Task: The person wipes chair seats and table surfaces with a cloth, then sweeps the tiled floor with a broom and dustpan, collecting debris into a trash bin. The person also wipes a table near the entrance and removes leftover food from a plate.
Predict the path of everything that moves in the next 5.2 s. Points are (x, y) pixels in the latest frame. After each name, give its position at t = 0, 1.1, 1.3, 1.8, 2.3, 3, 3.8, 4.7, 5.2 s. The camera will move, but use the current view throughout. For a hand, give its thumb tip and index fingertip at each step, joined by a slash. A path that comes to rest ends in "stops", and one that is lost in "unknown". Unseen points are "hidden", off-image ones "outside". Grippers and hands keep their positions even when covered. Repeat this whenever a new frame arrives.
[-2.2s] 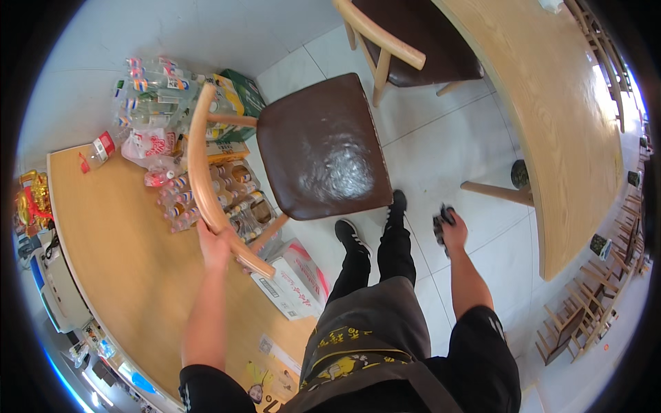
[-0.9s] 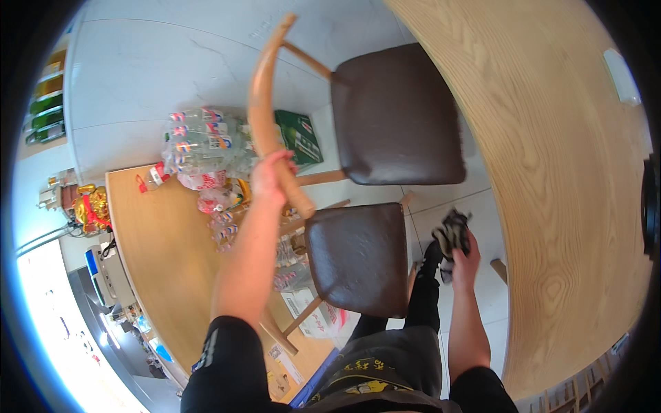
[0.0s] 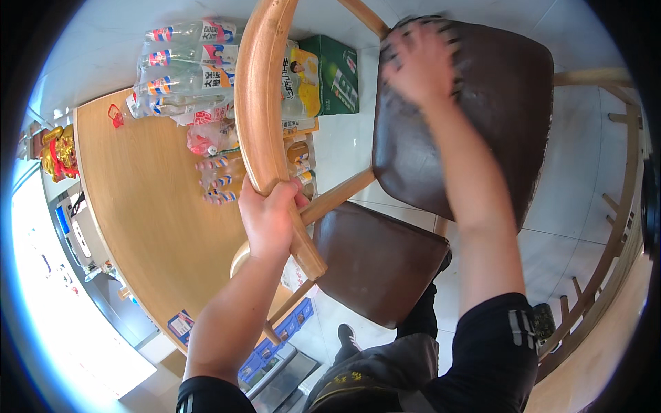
wooden chair with brown seat: (444, 124) (449, 121) (448, 127) (454, 119) (455, 119) (464, 138) stops
dark striped cloth: (421, 52) (511, 182) (515, 85) (477, 182) (453, 321) (336, 384) (335, 388) (365, 407) outside
left hand: (290, 182)/(284, 174) (299, 184)/(291, 177) (299, 180)/(291, 171) (298, 177)/(288, 169) (300, 153)/(295, 152) (361, 322)/(350, 318) (404, 410)/(402, 406) outside outside
right hand: (396, 62)/(400, 33) (504, 176)/(517, 148) (508, 61)/(521, 39) (449, 210)/(445, 182) (456, 323)/(466, 307) (344, 386)/(348, 382) (341, 391)/(345, 390) (359, 410)/(361, 408) outside

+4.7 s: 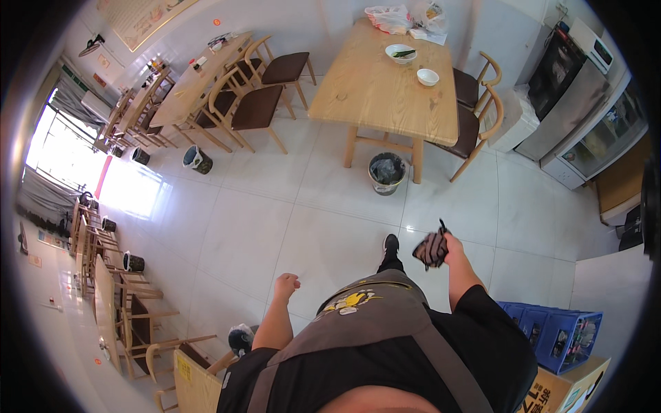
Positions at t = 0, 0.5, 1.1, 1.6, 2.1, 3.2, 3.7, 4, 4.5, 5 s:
dark striped cloth: (431, 248) (385, 109) stops
left hand: (295, 278)/(298, 280) (326, 275)/(325, 274) (335, 176)/(336, 176) (476, 183)/(473, 184) (476, 181)/(473, 183) (549, 174)/(548, 174) (607, 183)/(605, 183) (625, 203)/(624, 205) (625, 204)/(624, 206) (624, 191)/(622, 190)
right hand: (443, 232)/(440, 233) (402, 103)/(404, 115) (460, 277)/(460, 284) (492, 275)/(489, 278) (529, 251)/(529, 254) (604, 248)/(601, 249) (588, 250)/(586, 251) (596, 255)/(595, 257) (636, 223)/(634, 223) (626, 232)/(625, 233)

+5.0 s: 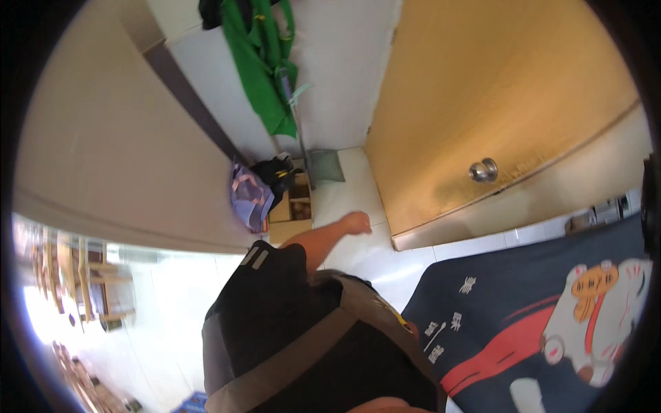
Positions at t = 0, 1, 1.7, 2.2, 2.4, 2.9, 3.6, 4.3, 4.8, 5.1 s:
purple broom: (297, 129) (319, 137) (339, 225) (235, 331) (203, 354) (154, 372) (159, 404) (143, 411) (149, 411) outside
green long-handled dustpan: (322, 162) (328, 158) (360, 216) (293, 311) (261, 340) (185, 342) (155, 319) (133, 319) (123, 348) (118, 359)
left hand: (370, 234)/(365, 230) (333, 119)/(325, 118) (348, 205)/(339, 208) (239, 341)/(236, 339) (205, 364)/(200, 360) (145, 369)/(140, 368) (150, 403)/(153, 402) (140, 412)/(143, 412) (146, 408)/(147, 408) outside
right hand: (406, 322)/(408, 318) (405, 255)/(403, 256) (419, 240)/(416, 236) (252, 351)/(222, 342) (206, 386)/(191, 380) (138, 378)/(132, 374) (101, 318)/(101, 310) (87, 321)/(89, 317) (80, 340)/(82, 337) (78, 351)/(80, 350)

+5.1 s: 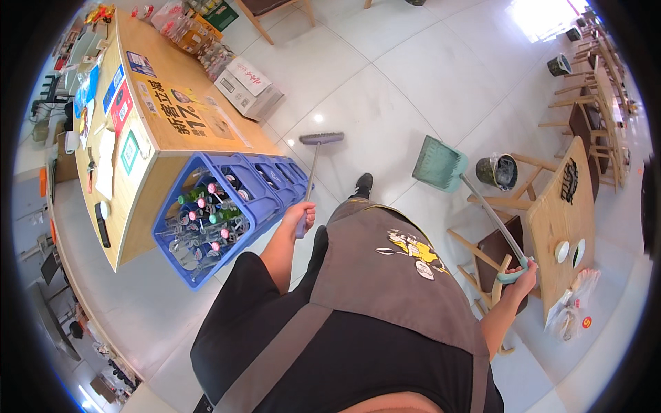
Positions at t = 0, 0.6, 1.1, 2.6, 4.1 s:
purple broom: (312, 176) (325, 173) (357, 111) (356, 106) (316, 164)
green long-handled dustpan: (459, 176) (459, 138) (459, 99) (449, 109) (437, 116)
left hand: (311, 205)/(312, 207) (341, 189)/(339, 189) (374, 136)/(370, 139) (372, 129)/(372, 133) (342, 185)/(338, 185)
right hand: (532, 261)/(526, 262) (542, 168)/(537, 172) (542, 118)/(539, 124) (542, 129)/(540, 133) (522, 123)/(519, 129)

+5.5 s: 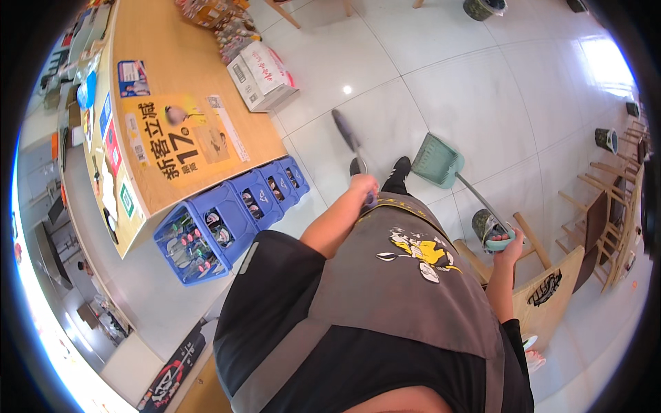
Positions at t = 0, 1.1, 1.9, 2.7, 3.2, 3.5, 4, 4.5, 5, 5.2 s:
purple broom: (360, 161) (394, 118) (349, 142) (335, 98) (332, 77) (342, 69) (352, 54) (349, 36) outside outside
green long-handled dustpan: (453, 171) (473, 197) (388, 237) (343, 191) (356, 177) (363, 158) (370, 151) (372, 141) (405, 98) (418, 80)
left hand: (375, 183)/(375, 185) (372, 137)/(377, 132) (326, 139)/(330, 135) (311, 87)/(314, 91) (316, 75)/(314, 71) (314, 74)/(324, 74) (332, 49)/(333, 49) (323, 33)/(329, 36) (314, 1)/(316, 1) outside
right hand: (517, 228)/(511, 230) (481, 286)/(483, 283) (357, 312)/(352, 310) (311, 277)/(306, 276) (316, 270)/(314, 271) (325, 261)/(322, 262) (340, 247)/(338, 249) (355, 233)/(349, 234) (437, 184)/(431, 182) (459, 158)/(452, 155)

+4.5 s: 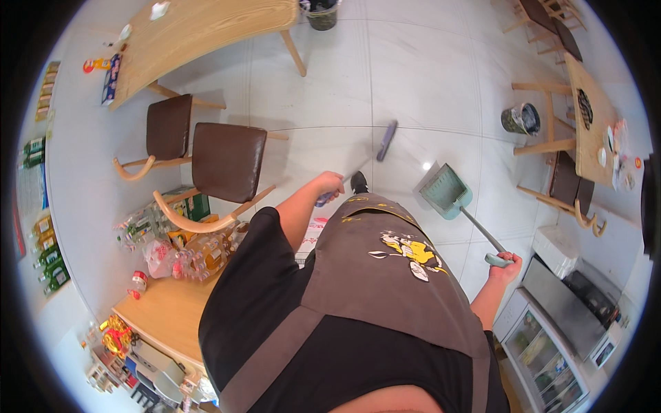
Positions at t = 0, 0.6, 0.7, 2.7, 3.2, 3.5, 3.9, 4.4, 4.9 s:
purple broom: (357, 169) (309, 145) (279, 131) (249, 73) (238, 90) (266, 106) (247, 106) (245, 119) (278, 113)
green long-handled dustpan: (459, 205) (437, 159) (426, 138) hidden hidden hidden (417, 103) (415, 105) (412, 106)
left hand: (343, 190)/(345, 184) (308, 182)/(307, 179) (292, 163)/(289, 161) (240, 99)/(242, 96) (226, 125)/(227, 114) (262, 137)/(260, 125) (247, 138)/(245, 133) (246, 145)/(242, 143) (275, 146)/(272, 137)
right hand: (514, 256)/(512, 259) (516, 184)/(513, 188) (507, 157)/(504, 160) unknown

